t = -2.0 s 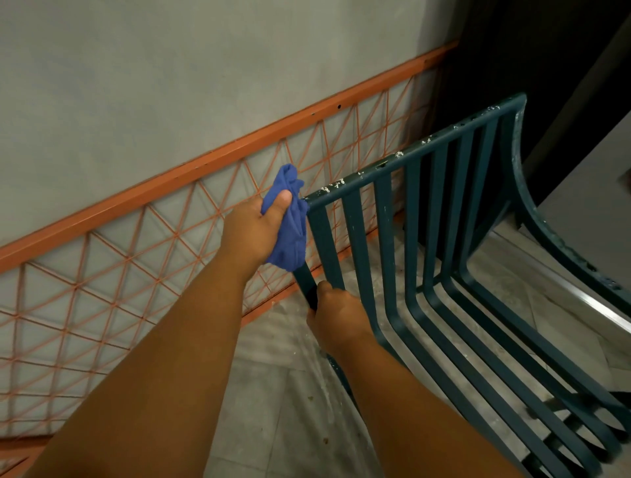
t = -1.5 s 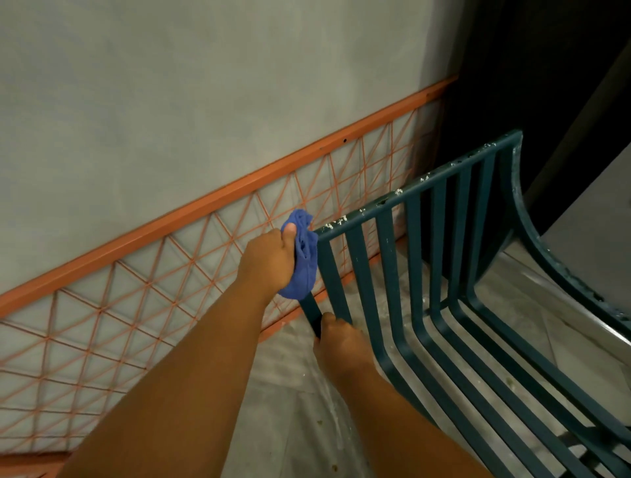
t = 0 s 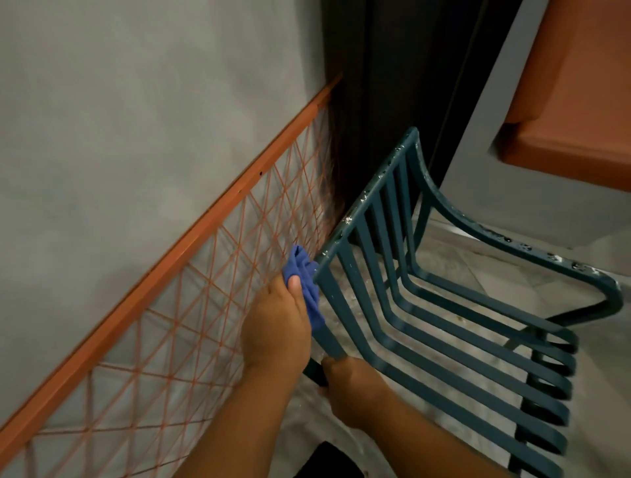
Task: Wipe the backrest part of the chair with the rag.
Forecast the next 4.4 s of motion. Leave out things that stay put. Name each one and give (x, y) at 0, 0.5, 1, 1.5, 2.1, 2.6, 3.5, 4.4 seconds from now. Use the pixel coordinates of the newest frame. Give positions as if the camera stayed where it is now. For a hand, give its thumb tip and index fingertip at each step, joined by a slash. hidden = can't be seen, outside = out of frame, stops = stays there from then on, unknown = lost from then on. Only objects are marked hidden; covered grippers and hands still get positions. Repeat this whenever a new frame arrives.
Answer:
blue rag: (305, 284) (321, 276) (319, 279) (312, 299) (311, 273) (334, 270) (324, 269) (315, 309)
left hand: (300, 278)/(289, 286) (325, 277)/(303, 263) (324, 279)/(301, 273) (320, 273)/(303, 273) (331, 289)/(328, 241) (333, 270)/(323, 228) (334, 281)/(308, 263) (275, 261)/(277, 246)
right hand: (323, 386)/(321, 377) (319, 386)/(323, 377) (323, 391)/(322, 380) (323, 392)/(323, 382) (323, 391)/(323, 382) (327, 396)/(326, 384) (330, 400)/(328, 389) (306, 312)/(314, 290)

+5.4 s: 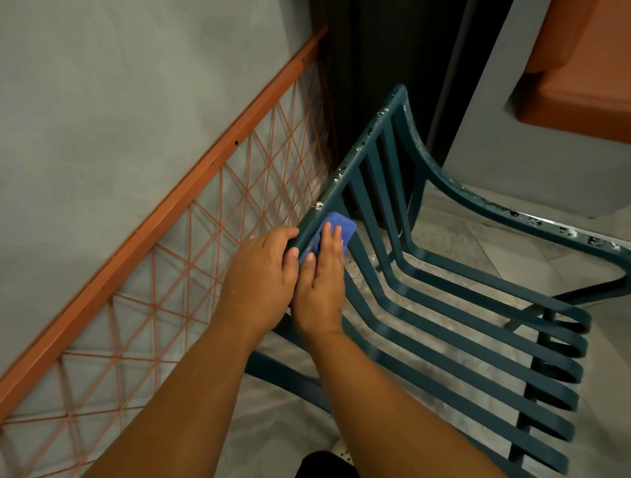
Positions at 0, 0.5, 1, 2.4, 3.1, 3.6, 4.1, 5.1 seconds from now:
blue rag: (330, 235) (333, 255) (355, 312) (393, 333) (366, 323) (407, 367) (361, 268) (333, 172)
left hand: (293, 246)/(294, 226) (293, 247)/(293, 227) (295, 244)/(296, 227) (353, 321)/(354, 282) (349, 319)/(353, 280) (346, 321)/(352, 282) (300, 233)/(301, 210) (280, 217)/(269, 197)
right hand: (311, 250)/(327, 220) (317, 260)/(338, 236) (366, 301)/(351, 304) (388, 354)/(403, 324) (358, 328)/(361, 326) (404, 371)/(404, 366) (376, 259)/(386, 233) (305, 199)/(296, 191)

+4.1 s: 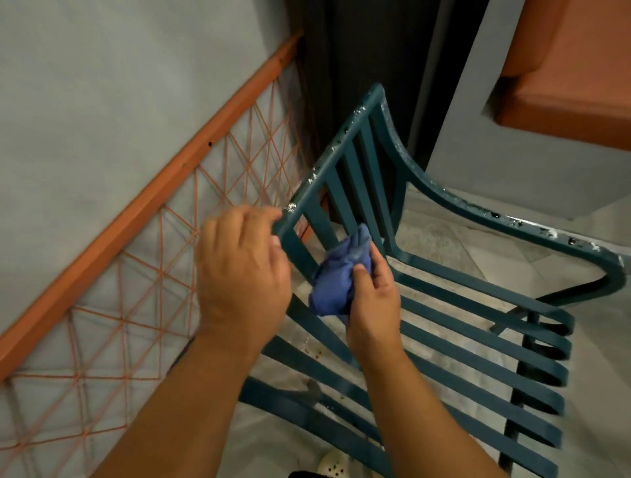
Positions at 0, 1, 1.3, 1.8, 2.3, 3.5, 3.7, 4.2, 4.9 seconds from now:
blue rag: (340, 274) (308, 172) (310, 165) (322, 157) (334, 163) (312, 155) (331, 159) (313, 199) (334, 134)
left hand: (270, 236)/(271, 212) (251, 220)/(240, 199) (252, 231)/(239, 206) (254, 226)/(239, 194) (251, 222)/(237, 197) (255, 229)/(235, 187) (251, 228)/(233, 187) (253, 229)/(236, 186) (303, 151)/(295, 133)
right hand: (355, 264)/(365, 236) (278, 201)/(270, 193) (312, 199)/(296, 177) (320, 191)/(293, 173) (281, 184)/(288, 197) (300, 182)/(298, 179) (271, 189)/(295, 204) (313, 235)/(306, 199) (318, 167)/(322, 134)

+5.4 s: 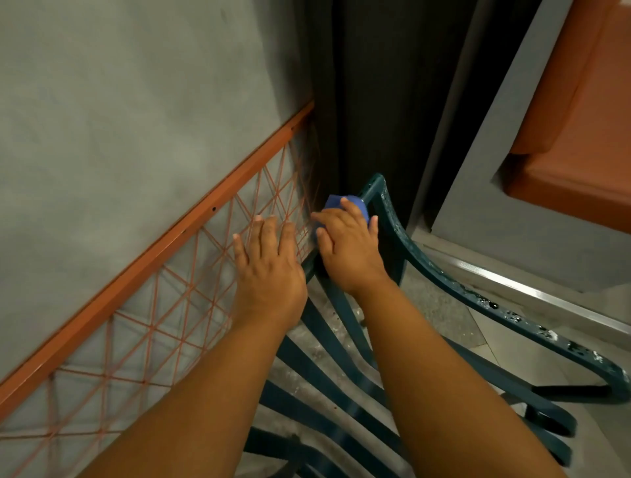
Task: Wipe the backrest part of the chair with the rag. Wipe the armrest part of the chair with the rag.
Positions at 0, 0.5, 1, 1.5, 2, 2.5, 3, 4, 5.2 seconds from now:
blue rag: (345, 211) (356, 209) (355, 207) (362, 204) (361, 197) (383, 196) (354, 190) (359, 230) (350, 305)
left hand: (291, 257)/(282, 225) (292, 254)/(283, 223) (293, 253)/(283, 224) (292, 251)/(285, 224) (294, 254)/(287, 225) (295, 254)/(285, 220) (295, 253)/(287, 223) (296, 254)/(290, 221) (295, 254)/(291, 216)
right hand: (322, 227)/(313, 215) (321, 222)/(317, 221) (326, 221)/(320, 217) (325, 215)/(320, 216) (331, 218)/(324, 217) (343, 195)/(359, 202) (344, 213)/(341, 195) (357, 232)/(368, 209) (365, 292)/(360, 280)

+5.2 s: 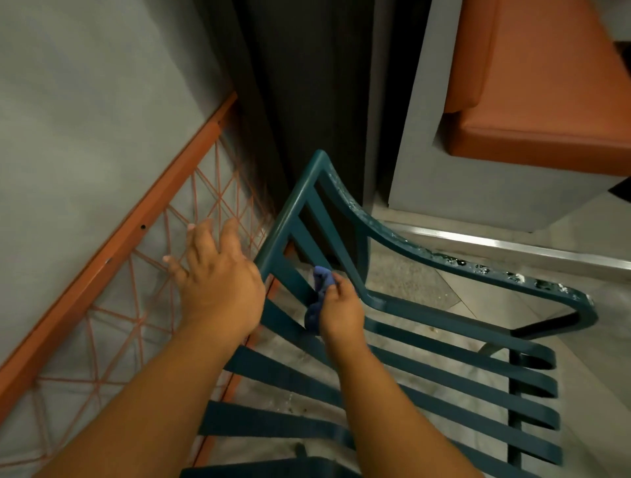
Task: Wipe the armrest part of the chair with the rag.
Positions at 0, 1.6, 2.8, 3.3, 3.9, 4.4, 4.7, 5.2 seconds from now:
blue rag: (319, 298) (356, 264) (364, 279) (323, 203) (299, 149) (324, 150) (350, 198) (339, 190)
left hand: (241, 256)/(227, 214) (347, 270)/(348, 233) (350, 266)/(353, 226) (291, 171)/(283, 140) (289, 179)/(275, 147) (288, 181)/(275, 143) stops
right hand: (332, 281)/(324, 269) (342, 277)/(341, 270) (363, 285)/(362, 270) (329, 210)/(324, 184) (306, 140)/(301, 144) (330, 154)/(328, 148) (351, 191)/(347, 190) (325, 156)/(319, 172)

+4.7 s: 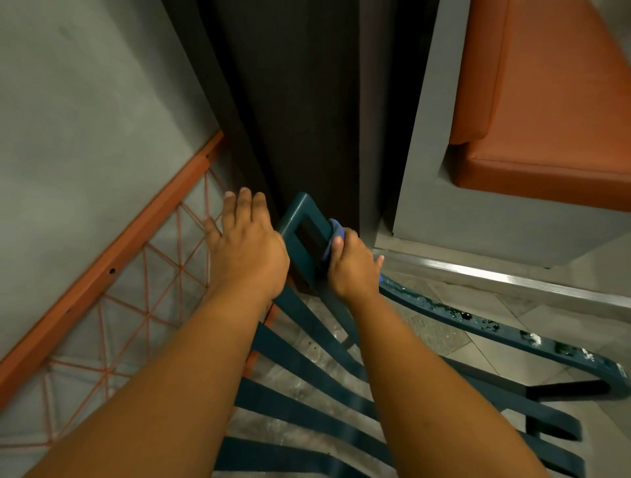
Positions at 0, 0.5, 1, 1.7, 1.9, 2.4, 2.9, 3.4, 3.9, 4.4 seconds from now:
blue rag: (340, 241) (327, 235) (322, 225) (356, 258) (334, 226) (355, 246) (400, 284) (407, 294) (372, 292) (394, 296)
left hand: (268, 228)/(254, 185) (268, 229)/(256, 185) (271, 230)/(256, 185) (268, 229)/(257, 184) (272, 234)/(272, 186) (324, 257)/(341, 217) (314, 262)/(341, 223) (318, 264)/(343, 224) (316, 262)/(342, 224) (314, 270)/(341, 225)
right hand: (341, 235)/(338, 232) (312, 197)/(305, 214) (311, 239)/(325, 210) (341, 260)/(348, 238) (322, 244)/(329, 207) (340, 274)/(346, 228) (387, 300)/(391, 259) (379, 281)/(380, 271) (363, 256)/(366, 268) (383, 309)/(382, 270)

